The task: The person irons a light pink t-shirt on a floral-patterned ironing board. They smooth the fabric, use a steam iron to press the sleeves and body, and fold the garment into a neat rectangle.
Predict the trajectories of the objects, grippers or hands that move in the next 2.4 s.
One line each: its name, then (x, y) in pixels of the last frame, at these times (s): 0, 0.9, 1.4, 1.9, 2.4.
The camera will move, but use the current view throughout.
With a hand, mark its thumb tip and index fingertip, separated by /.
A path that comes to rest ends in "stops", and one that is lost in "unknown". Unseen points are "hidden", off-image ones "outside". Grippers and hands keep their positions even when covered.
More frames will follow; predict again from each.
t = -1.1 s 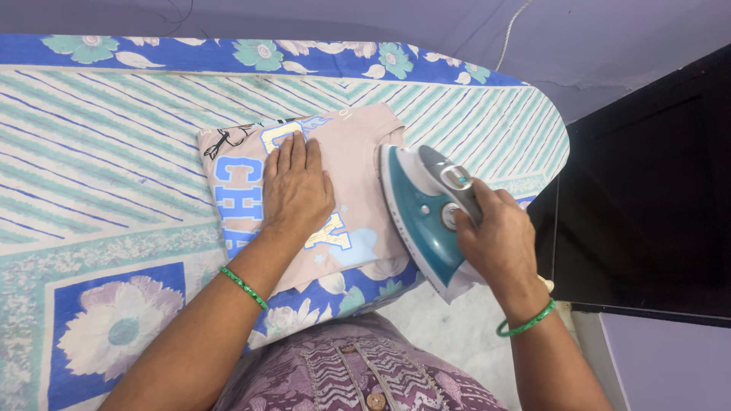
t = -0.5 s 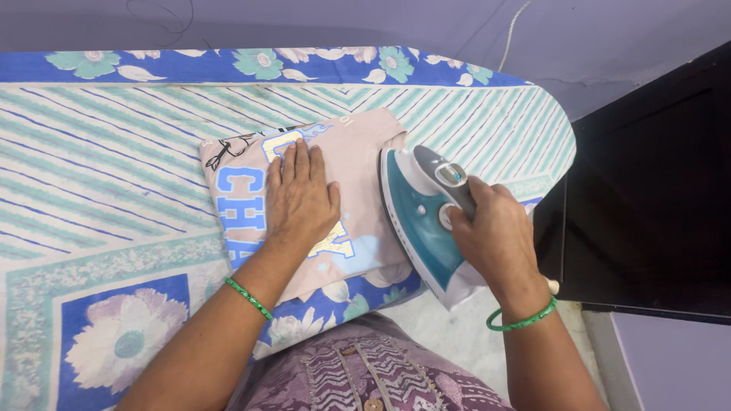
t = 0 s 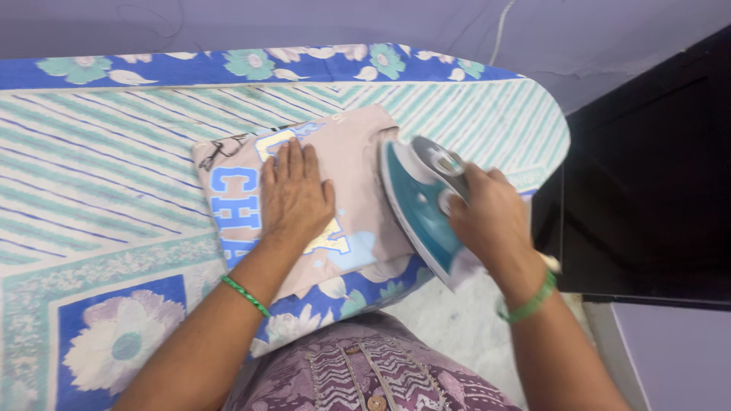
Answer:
teal and white steam iron: (432, 205) (452, 226) (451, 208) (333, 239) (468, 100)
left hand: (330, 184)/(307, 146) (320, 276)/(317, 186) (287, 293)/(292, 192) (254, 304)/(257, 290) (299, 215)/(299, 182)
right hand: (459, 201)/(467, 176) (496, 232)/(479, 196) (496, 219)/(478, 184) (378, 246)/(357, 207) (501, 133)/(514, 98)

